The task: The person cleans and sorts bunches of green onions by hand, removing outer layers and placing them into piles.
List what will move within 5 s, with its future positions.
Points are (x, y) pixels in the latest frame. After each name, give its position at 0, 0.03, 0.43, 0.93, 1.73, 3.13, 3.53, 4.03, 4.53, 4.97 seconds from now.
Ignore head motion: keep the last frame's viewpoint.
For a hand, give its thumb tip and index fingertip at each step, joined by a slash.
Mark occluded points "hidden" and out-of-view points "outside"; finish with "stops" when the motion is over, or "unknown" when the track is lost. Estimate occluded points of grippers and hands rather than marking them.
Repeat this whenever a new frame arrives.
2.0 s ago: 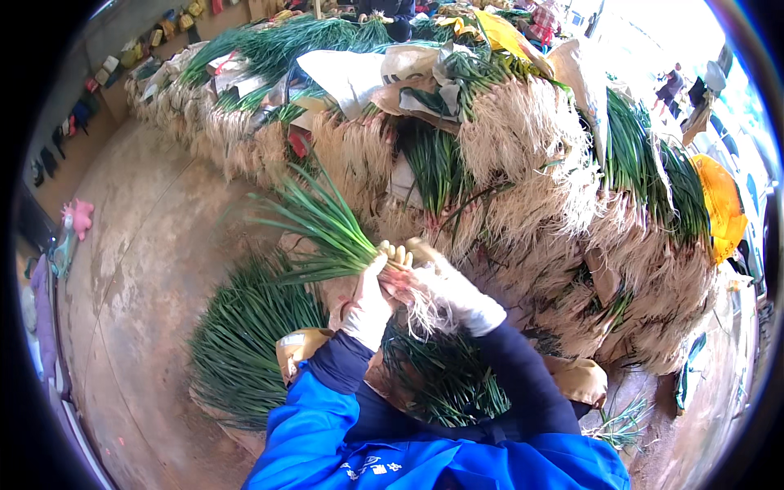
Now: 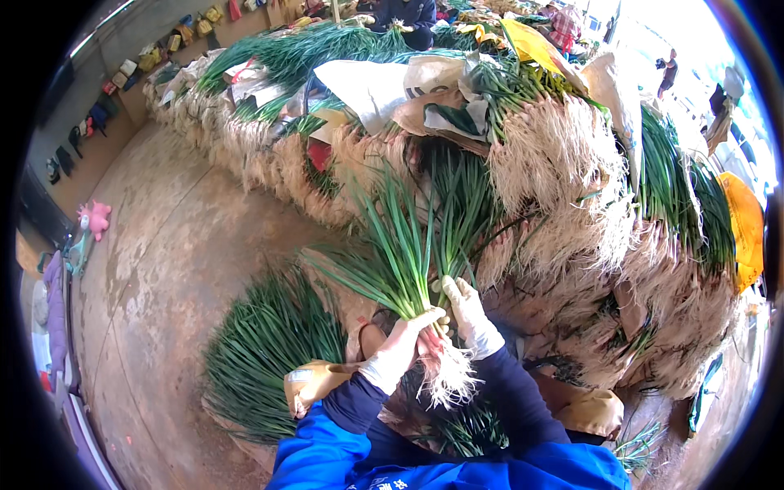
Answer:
large bunch of green onions: (414, 300) (415, 299) (393, 289) (403, 295) (419, 304) (433, 302) (370, 290) (383, 288) (411, 302) (420, 298)
left hand: (434, 312)/(440, 314) (434, 310)/(440, 313) (392, 290)/(420, 276) (424, 299)/(434, 300) (431, 310)/(443, 313) (428, 315)/(433, 331) (364, 293)/(397, 278) (401, 293)/(407, 288) (429, 310)/(436, 324) (426, 308)/(437, 313)
right hand: (445, 281)/(439, 289) (443, 285)/(437, 292) (450, 359)/(444, 355) (459, 296)/(466, 291) (442, 296)/(446, 305) (445, 291)/(441, 296) (506, 360)/(509, 345) (449, 257)/(459, 261) (442, 288)/(446, 293) (450, 264)/(440, 277)

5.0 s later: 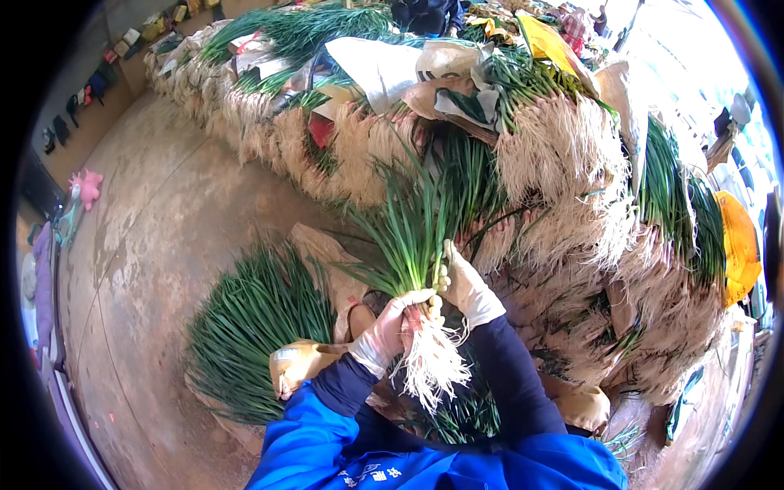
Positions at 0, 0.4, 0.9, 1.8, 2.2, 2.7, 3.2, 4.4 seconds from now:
large bunch of green onions: (419, 279) (406, 276) (394, 267) (405, 286) (403, 285) (398, 277) (390, 264) (412, 275)
left hand: (426, 290)/(437, 295) (401, 283)/(422, 273) (399, 276)/(412, 269) (425, 294)/(427, 303) (421, 287)/(430, 290) (399, 281)/(413, 274) (392, 270)/(404, 262) (407, 284)/(422, 281)
right hand: (451, 248)/(439, 260) (435, 322)/(438, 321) (451, 234)/(463, 242) (430, 269)/(432, 272) (433, 264)/(424, 278) (423, 300)/(425, 301) (442, 233)/(447, 240) (412, 302)/(407, 304)

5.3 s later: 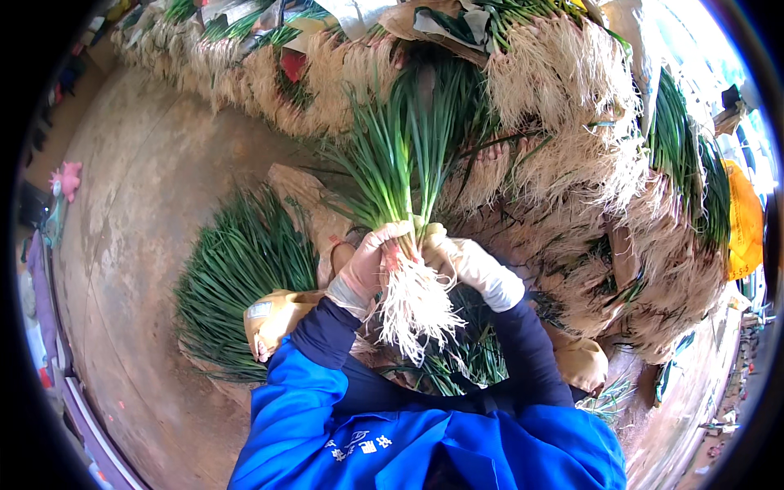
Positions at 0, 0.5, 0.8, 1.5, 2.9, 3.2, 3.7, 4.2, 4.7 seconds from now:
large bunch of green onions: (398, 220) (404, 218) (410, 224) (415, 230) (416, 249) (400, 243) (381, 217) (392, 226) (385, 216)
thin green onion: hidden hidden hidden hidden hidden hidden (446, 137) (446, 202) (682, 375)
left hand: (407, 227)/(426, 223) (409, 226)/(421, 225) (410, 233)/(425, 233) (425, 235)/(444, 251) (436, 270)/(436, 286) (410, 249)/(421, 245) (380, 225)/(403, 210) (404, 235)/(419, 232) (380, 222)/(403, 224)
right hand: (437, 241)/(428, 252) (455, 204)/(442, 204) (465, 191)/(457, 199) (478, 204)/(463, 212) (442, 213)/(443, 220) (442, 249)/(447, 250) (434, 176)/(447, 175) (447, 256)/(436, 253) (659, 379)/(650, 375)

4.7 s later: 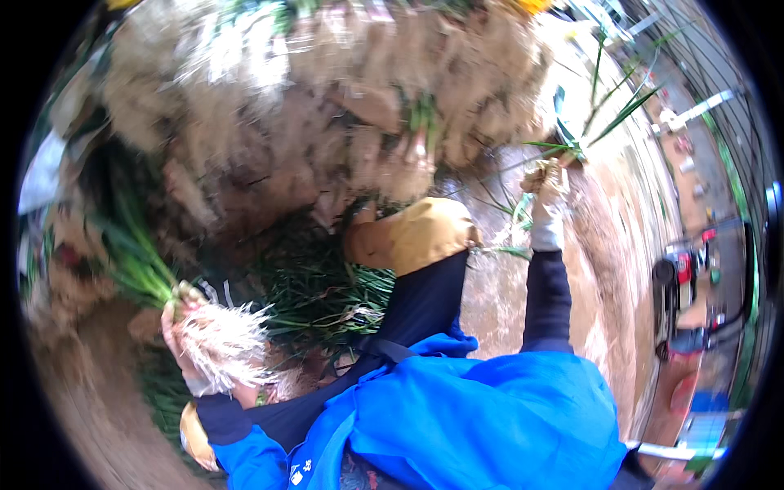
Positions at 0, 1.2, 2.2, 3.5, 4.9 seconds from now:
large bunch of green onions: (169, 294) (170, 306) (179, 296) (158, 306) (203, 281)
left hand: (172, 300)/(184, 285) (179, 308)/(190, 298) (185, 298)/(196, 287) (157, 310)/(166, 277) (215, 285)/(231, 289)
right hand: (559, 167)/(545, 171) (226, 259)/(238, 266) (225, 292)/(217, 279) (200, 241)/(196, 221) (228, 256)/(237, 254)

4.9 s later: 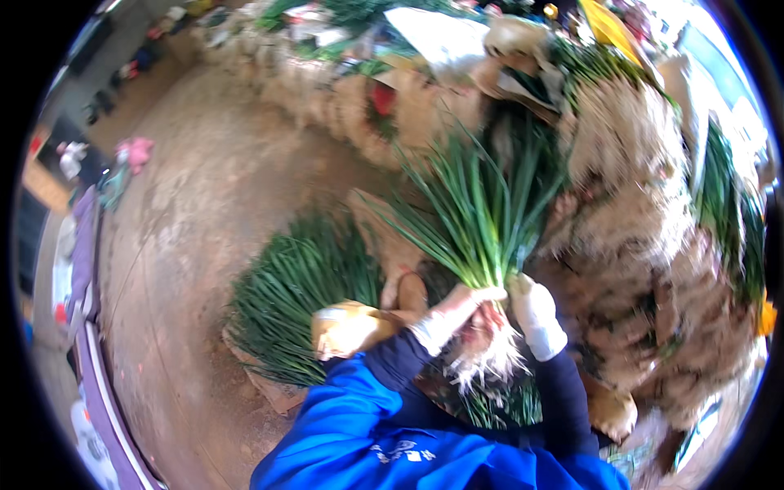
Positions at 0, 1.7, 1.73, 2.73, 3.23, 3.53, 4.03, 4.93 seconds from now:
large bunch of green onions: (485, 272) (482, 296) (482, 298) (428, 352) (465, 313) (509, 252) (327, 219) (323, 356)
left hand: (505, 292)/(505, 304) (482, 307)/(490, 305) (484, 310)/(492, 306) (421, 359)/(456, 352) (479, 322)/(511, 287) (551, 272)/(555, 264) (303, 190)/(320, 190) (337, 379)/(327, 374)
right hand: (514, 280)/(514, 284) (518, 275)/(504, 278) (511, 278)/(499, 281) (500, 337)/(501, 321) (569, 349)/(573, 307) (564, 326)/(544, 301) (591, 356)/(588, 341) (546, 331)/(542, 322)

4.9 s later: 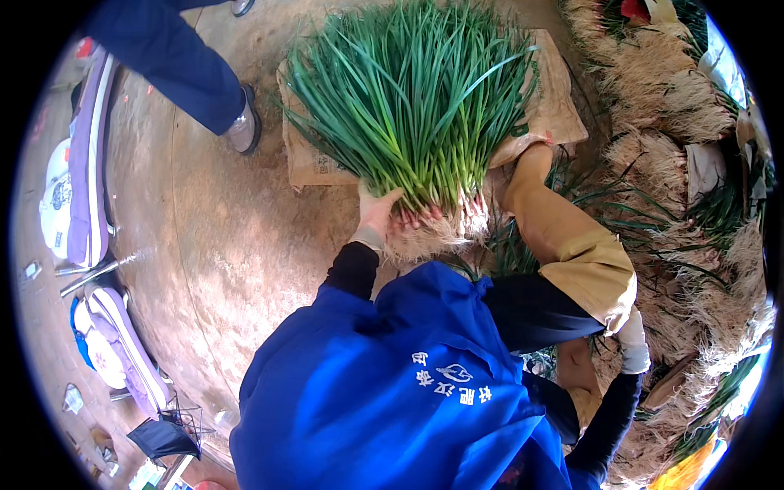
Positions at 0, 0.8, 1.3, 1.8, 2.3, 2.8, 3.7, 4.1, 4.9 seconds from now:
large bunch of green onions: (404, 153) (422, 133) (459, 124) (459, 124) hidden hidden hidden hidden hidden
small bunch of green onions: hidden hidden hidden (720, 232) (718, 217) (704, 243) (697, 306) (695, 300) (692, 289)
left hand: (400, 189)/(386, 175) (416, 163)/(381, 130) (449, 202)/(457, 199) (440, 224)/(449, 207) (657, 142)/(662, 132) (706, 256)/(709, 257) (687, 243)/(688, 247) (679, 203)/(681, 209) (681, 262)/(680, 263)
right hand: (610, 310)/(611, 300) (591, 322)/(590, 321) (576, 325)/(575, 318) (688, 267)/(700, 261) (696, 227)/(714, 241) (716, 242)/(701, 238) (637, 324)/(637, 322) (717, 293)/(718, 283) (654, 296)/(658, 291)

